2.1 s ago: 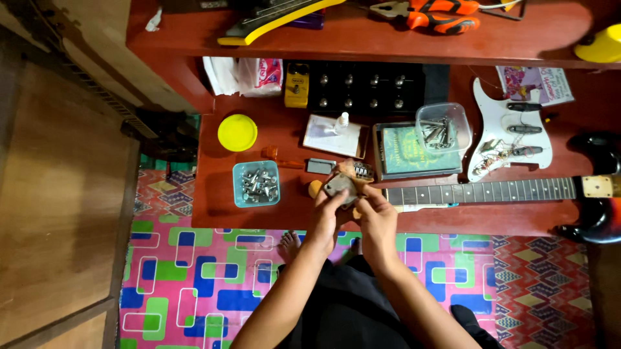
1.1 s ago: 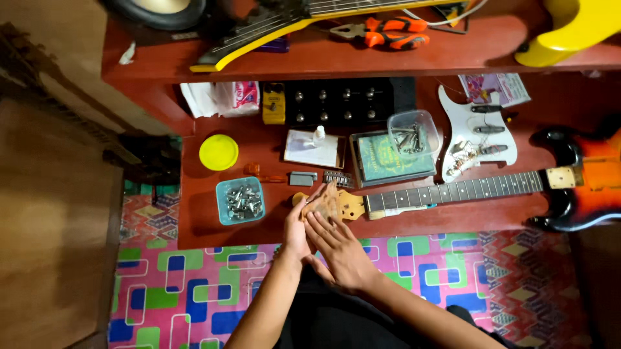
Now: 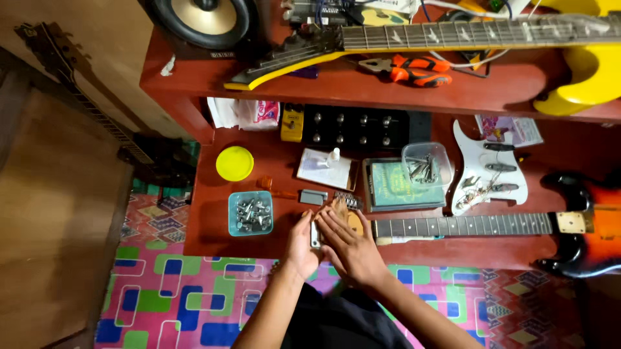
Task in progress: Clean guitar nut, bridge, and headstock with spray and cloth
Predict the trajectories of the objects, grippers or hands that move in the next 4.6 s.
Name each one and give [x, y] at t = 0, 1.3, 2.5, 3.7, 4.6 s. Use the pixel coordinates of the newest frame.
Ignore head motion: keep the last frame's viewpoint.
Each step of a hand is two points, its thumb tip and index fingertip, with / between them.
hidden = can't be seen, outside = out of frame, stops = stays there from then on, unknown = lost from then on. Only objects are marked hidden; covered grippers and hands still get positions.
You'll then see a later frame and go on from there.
stained tan cloth: [339, 212] [328, 229] [342, 218] [313, 218] [326, 214]
left hand: [312, 207]/[328, 212] [308, 216]/[329, 222] [314, 212]/[344, 205] [305, 201]/[328, 182] [282, 201]/[331, 187]
right hand: [319, 253]/[315, 224] [320, 278]/[309, 251] [308, 271]/[316, 230] [308, 255]/[308, 223] [308, 259]/[317, 219]

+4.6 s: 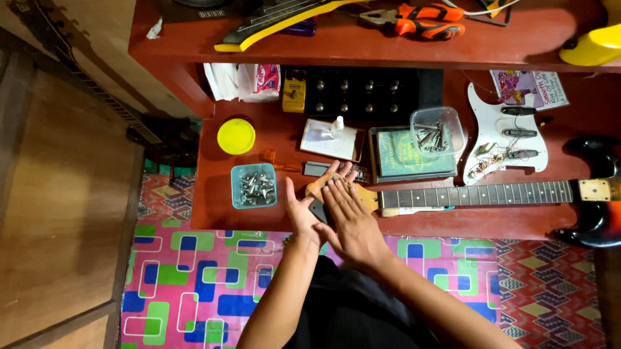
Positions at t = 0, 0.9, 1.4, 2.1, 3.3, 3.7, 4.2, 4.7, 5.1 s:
square metal neck plate: [318, 209] [333, 199] [326, 201] [326, 209] hidden hidden [331, 223] [337, 217] [341, 212]
stained tan cloth: [328, 188] [341, 232] [334, 230] [361, 199] [352, 195] [354, 194] [353, 196] [347, 208] [344, 210]
left hand: [284, 176]/[335, 162] [335, 199]/[326, 173] [320, 196]/[322, 173] [317, 187]/[342, 186] [325, 184]/[335, 193] [324, 182]/[339, 185] [318, 183]/[339, 192] [329, 181]/[347, 198] [332, 185]/[346, 203]
right hand: [310, 233]/[320, 193] [347, 205]/[341, 196] [333, 213]/[337, 213] [354, 217]/[346, 208] [318, 254]/[327, 211] [322, 248]/[332, 205] [331, 248]/[334, 208] [327, 260]/[332, 216] [333, 250]/[341, 211]

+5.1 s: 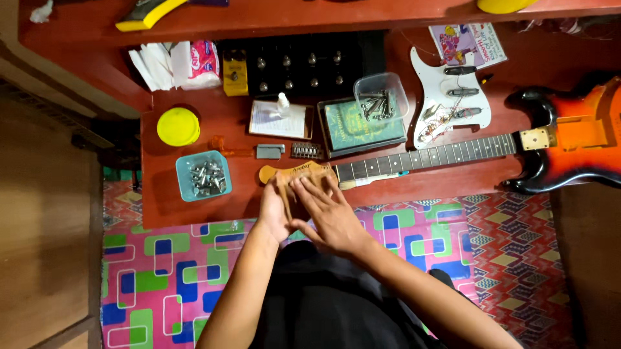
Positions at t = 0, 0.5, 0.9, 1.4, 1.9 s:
stained tan cloth: [296, 189] [306, 198] [306, 193] [299, 213] [288, 191]
left hand: [282, 166]/[299, 182] [283, 159]/[311, 175] [293, 173]/[323, 173] [277, 164]/[304, 185] [263, 158]/[296, 159]
right hand: [289, 230]/[292, 190] [298, 248]/[293, 207] [306, 237]/[305, 197] [299, 251]/[292, 205] [293, 223]/[288, 190]

